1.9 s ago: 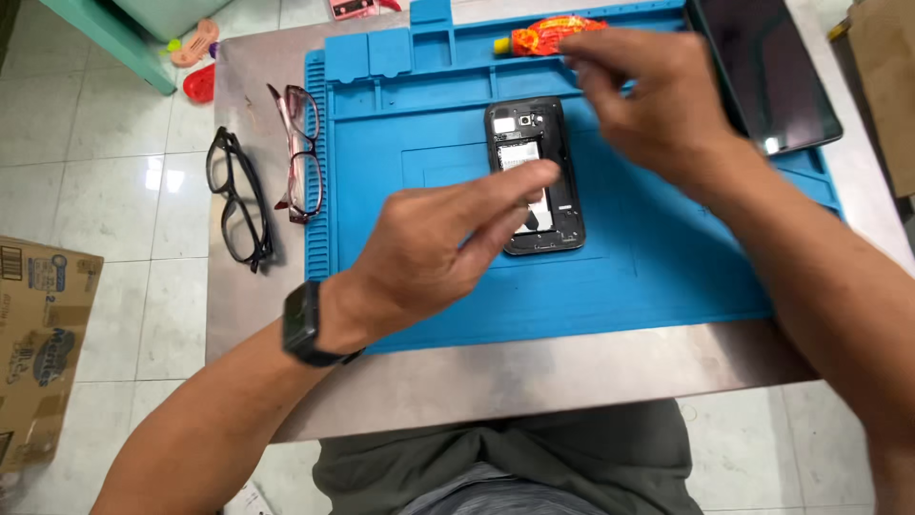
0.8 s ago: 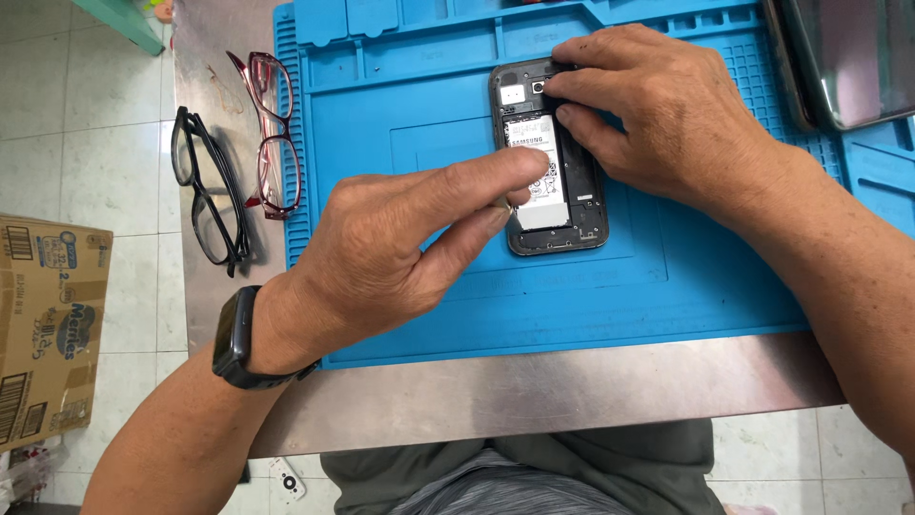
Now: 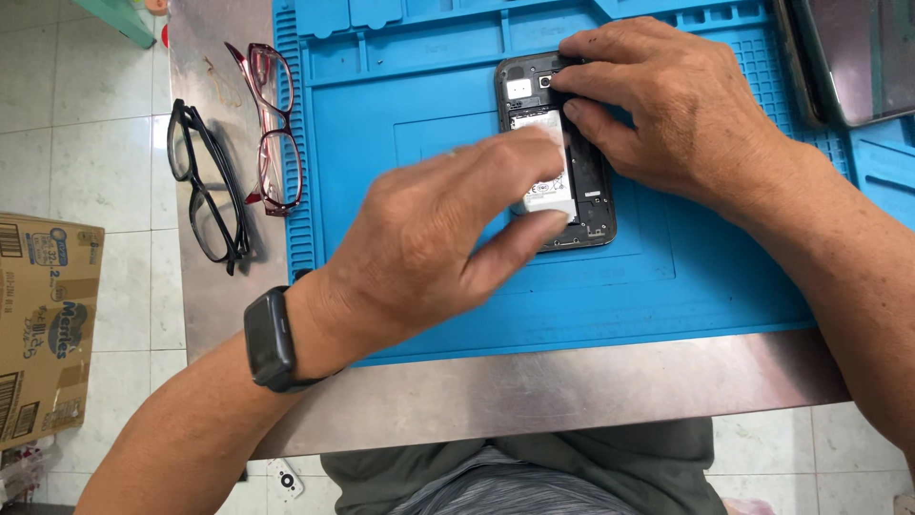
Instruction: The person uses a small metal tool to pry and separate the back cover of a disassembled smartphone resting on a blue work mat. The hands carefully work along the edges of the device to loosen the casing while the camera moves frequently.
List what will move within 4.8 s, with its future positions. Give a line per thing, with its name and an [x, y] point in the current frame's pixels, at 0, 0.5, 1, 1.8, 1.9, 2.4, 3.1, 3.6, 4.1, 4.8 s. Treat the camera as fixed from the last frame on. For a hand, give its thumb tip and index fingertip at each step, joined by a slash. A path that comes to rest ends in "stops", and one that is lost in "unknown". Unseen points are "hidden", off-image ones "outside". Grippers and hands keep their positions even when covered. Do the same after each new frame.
left hand: [560, 213]/[553, 166] [547, 218]/[577, 185] [529, 200]/[577, 169] [534, 224]/[590, 192] [550, 205]/[591, 172] [579, 216]/[559, 173] [582, 219]/[544, 188] [558, 206]/[574, 176] [563, 212]/[610, 168] [549, 220]/[614, 160]
right hand: [573, 100]/[557, 81] [570, 104]/[557, 89] [574, 102]/[561, 93] [567, 110]/[568, 103] [567, 104]/[574, 109] [572, 113]/[572, 100] [571, 126]/[575, 111] [576, 124]/[572, 102] [578, 105]/[563, 80] [578, 102]/[567, 76]

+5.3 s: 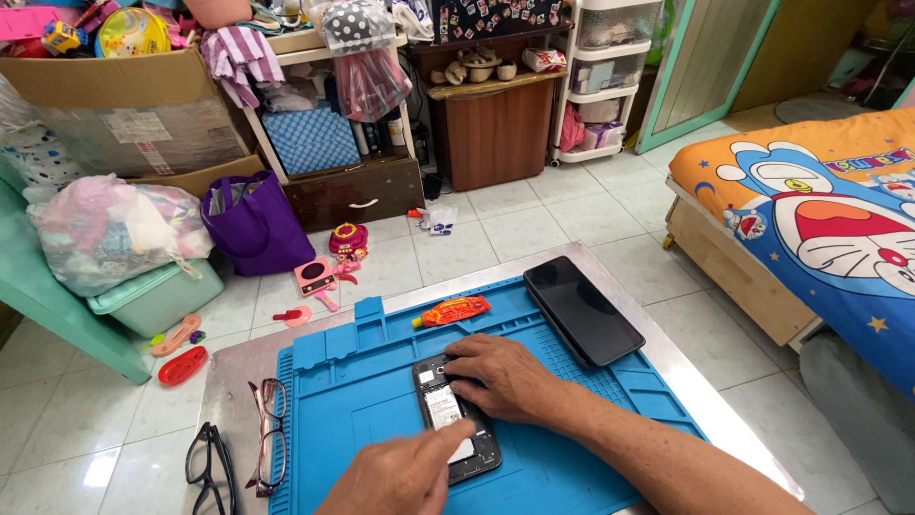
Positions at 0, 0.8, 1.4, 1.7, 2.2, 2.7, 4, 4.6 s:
left hand: [448, 465]/[472, 423] [438, 445]/[453, 422] [426, 444]/[454, 414] [417, 466]/[465, 427] [407, 374]/[416, 350] [402, 367]/[411, 341] [402, 374]/[415, 344] [405, 377]/[415, 344]

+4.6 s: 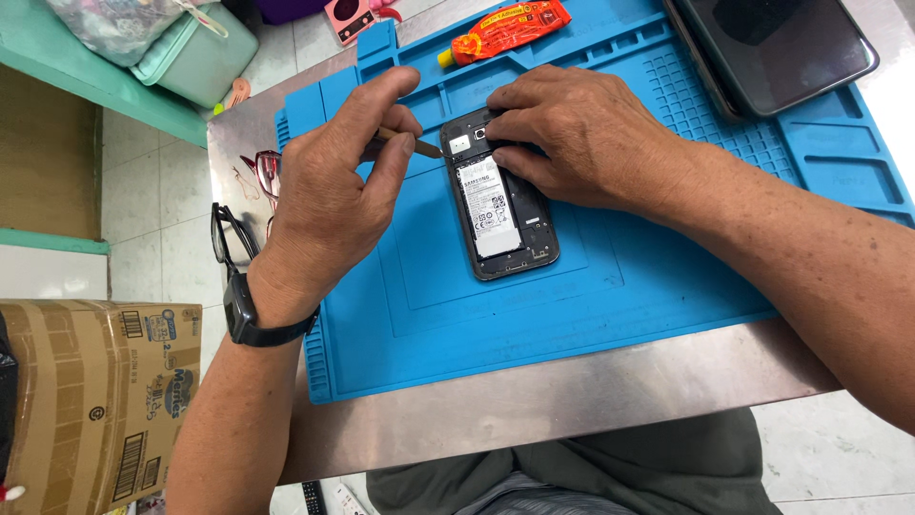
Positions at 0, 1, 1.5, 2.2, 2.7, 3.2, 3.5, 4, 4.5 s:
small metal pry tool: [412, 143] [416, 124] [442, 145] [432, 135] hidden hidden hidden hidden hidden
left hand: [407, 135]/[414, 76] [407, 119]/[417, 76] [434, 122]/[457, 93] [426, 82]/[428, 76] [407, 115]/[428, 66] [415, 128]/[455, 101] [418, 109]/[436, 67] [447, 107]/[414, 78] [416, 120]/[439, 67]

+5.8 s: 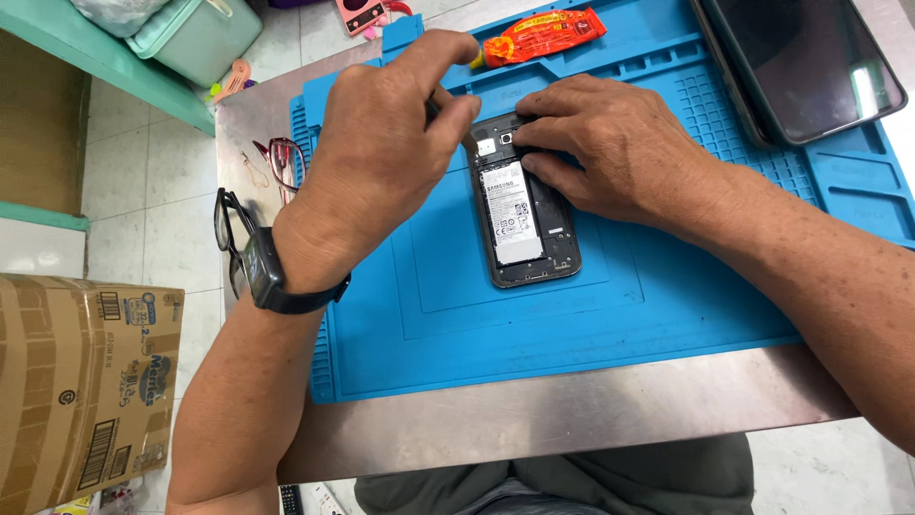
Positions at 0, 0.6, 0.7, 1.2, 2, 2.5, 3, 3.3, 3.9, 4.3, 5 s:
small metal pry tool: [436, 112] [457, 137] [458, 137] [461, 142] [449, 123] [465, 141] [330, 126] [329, 130] [438, 144] [432, 145] [469, 109]
left hand: [470, 101]/[476, 55] [462, 101]/[468, 54] [463, 103]/[470, 54] [452, 109]/[468, 86] [491, 123]/[488, 67] [450, 117]/[487, 60] [317, 120]/[321, 86] [313, 123]/[320, 88] [434, 149]/[440, 101] [426, 150]/[430, 103] [462, 92]/[476, 43]

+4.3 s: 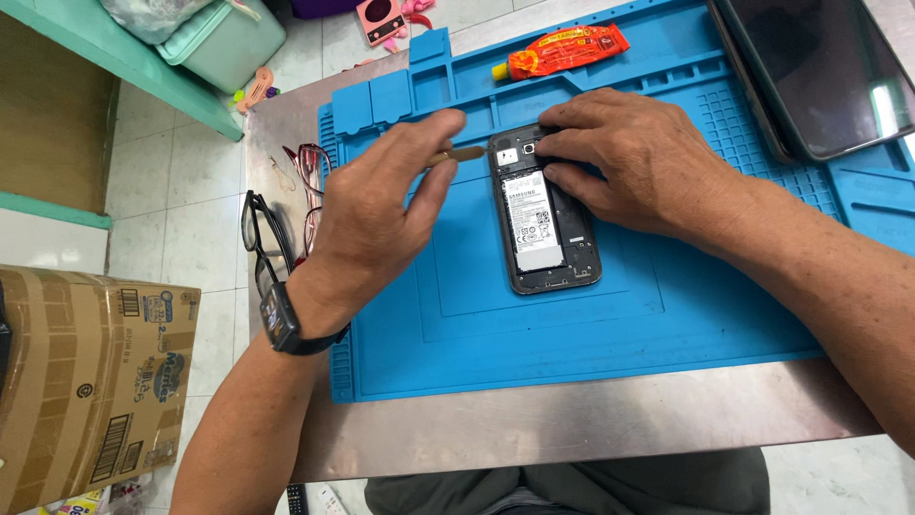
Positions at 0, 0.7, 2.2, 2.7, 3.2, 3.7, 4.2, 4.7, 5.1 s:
small metal pry tool: [456, 154] [493, 122] hidden hidden hidden hidden hidden hidden hidden
left hand: [450, 159]/[457, 115] [487, 104]/[502, 59] [502, 98]/[543, 35] [526, 71]/[524, 63] [520, 68]/[545, 39] [526, 92]/[575, 34] [550, 90]/[587, 32] [520, 85]/[557, 30] [542, 66]/[555, 49]
right hand: [553, 172]/[539, 144] [552, 166]/[543, 147] [558, 164]/[545, 145] [557, 162]/[550, 149] [568, 155]/[557, 144] [566, 160]/[555, 148] stops

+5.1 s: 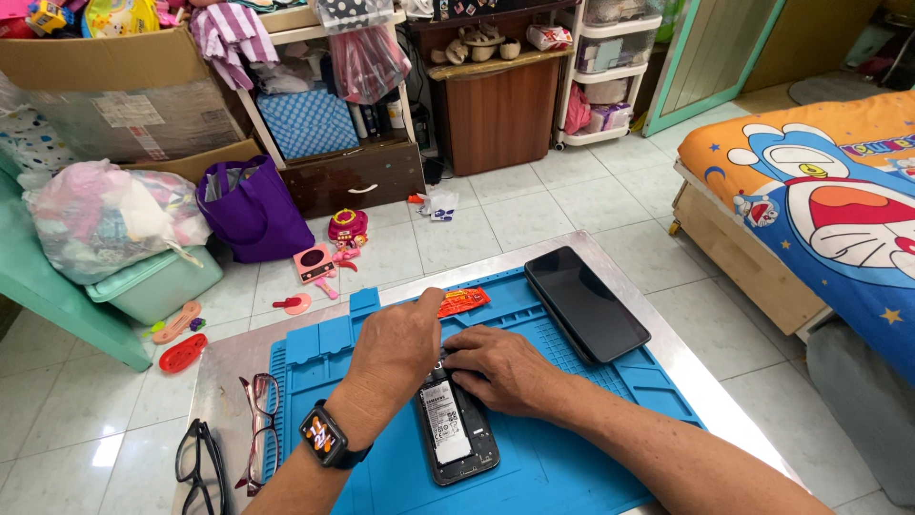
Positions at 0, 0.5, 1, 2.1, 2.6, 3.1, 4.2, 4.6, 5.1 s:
left hand: [431, 317]/[438, 306] [431, 319]/[434, 316] [434, 330]/[460, 300] [433, 317]/[417, 304] [432, 309]/[408, 310] [408, 312]/[415, 307] [392, 323]/[411, 301] [405, 309]/[402, 312] [407, 326]/[430, 311]
right hand: [454, 373]/[445, 367] [452, 372]/[444, 367] [448, 377]/[439, 365] [453, 370]/[439, 350] [461, 354]/[458, 347] [465, 355]/[462, 350] [435, 376]/[406, 371] [448, 362]/[440, 354] [472, 348]/[470, 349]

